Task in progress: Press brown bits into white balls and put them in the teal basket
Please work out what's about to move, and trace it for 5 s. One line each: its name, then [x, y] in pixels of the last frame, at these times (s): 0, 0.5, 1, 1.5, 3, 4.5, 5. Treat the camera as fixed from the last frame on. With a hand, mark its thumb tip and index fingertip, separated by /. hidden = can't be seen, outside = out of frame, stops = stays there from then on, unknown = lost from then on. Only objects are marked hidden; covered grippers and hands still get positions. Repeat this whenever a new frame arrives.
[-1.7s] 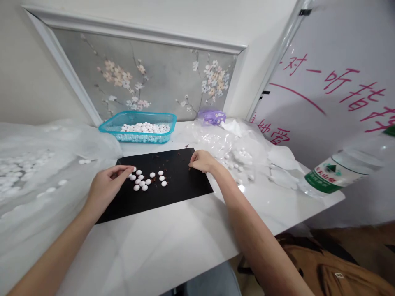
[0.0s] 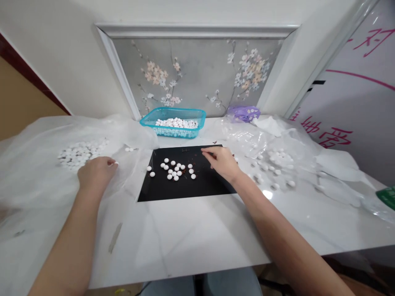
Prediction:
white ball: [116, 164] [179, 163] [183, 163] [180, 162] [167, 161] stops
left hand: [121, 160]/[116, 164] [182, 164]/[179, 162] [183, 164]/[183, 162] [180, 163]/[181, 163] [168, 163]/[168, 163] [111, 169]/[97, 168] [116, 169]/[111, 169]
right hand: [205, 153]/[199, 152] [195, 155]/[193, 158] [189, 158]/[186, 161] [183, 167]/[182, 161] [226, 155]/[221, 156] [224, 148]/[219, 147] [223, 152]/[220, 151]

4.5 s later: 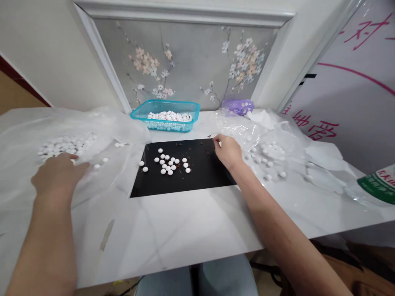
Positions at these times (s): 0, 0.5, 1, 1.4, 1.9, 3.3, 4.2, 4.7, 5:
white ball: hidden hidden [164, 152] [177, 161] [173, 159] [171, 158] hidden hidden hidden
left hand: [99, 166]/[83, 165] [105, 165]/[99, 166] [164, 153]/[163, 151] [176, 161]/[178, 162] [172, 159]/[174, 161] [171, 160]/[173, 157] [123, 146]/[126, 143] [110, 167]/[102, 165] [112, 159]/[103, 156]
right hand: [218, 141]/[213, 141] [217, 146]/[214, 145] [201, 143]/[199, 144] [179, 154]/[178, 155] [175, 163]/[175, 157] [207, 152]/[207, 150] [209, 151]/[206, 152] stops

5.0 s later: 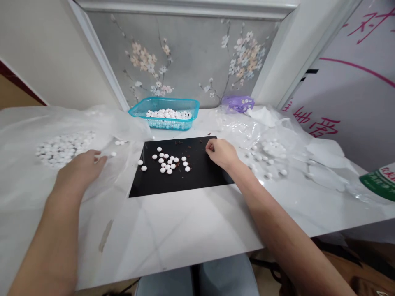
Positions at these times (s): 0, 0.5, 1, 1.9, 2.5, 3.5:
white ball: [114, 154] [112, 148] [179, 164] [172, 160] [172, 162] [174, 167]
left hand: [109, 158]/[101, 155] [119, 150]/[116, 147] [178, 165]/[178, 161] [171, 161]/[172, 161] [170, 162]/[171, 162] [174, 169]/[174, 168]
right hand: [210, 150]/[207, 151] [208, 148]/[204, 149] [181, 151]/[180, 153] [172, 163]/[174, 158] [171, 164]/[170, 161] [212, 145]/[205, 141]

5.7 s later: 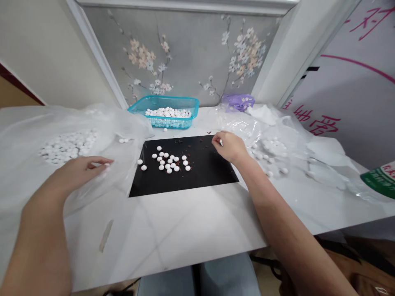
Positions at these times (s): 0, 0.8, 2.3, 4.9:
right hand: [216, 141]/[213, 144] [174, 158]/[173, 160] [171, 169]/[170, 165] [238, 160]/[230, 155]

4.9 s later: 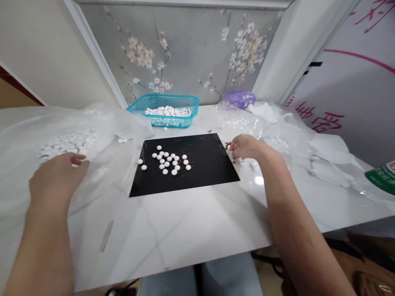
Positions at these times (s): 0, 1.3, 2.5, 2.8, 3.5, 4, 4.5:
right hand: [239, 159]/[231, 154] [193, 150]/[193, 147] [170, 160]/[172, 161] [170, 166]/[168, 159] [170, 168]/[169, 164] [167, 170]/[170, 165] [165, 171]/[170, 169]

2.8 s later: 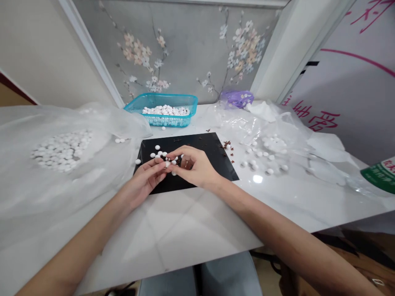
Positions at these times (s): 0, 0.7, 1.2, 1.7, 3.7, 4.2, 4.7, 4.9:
left hand: [167, 164]/[165, 164] [167, 163]/[163, 165] [166, 165]/[159, 168] [166, 166]/[155, 170] unknown
right hand: [169, 166]/[167, 159] [168, 169]/[168, 165] [166, 170]/[169, 166] [164, 172]/[168, 169] [212, 152]/[209, 154] [211, 153]/[208, 155] [204, 147]/[203, 149] [193, 149]/[191, 150]

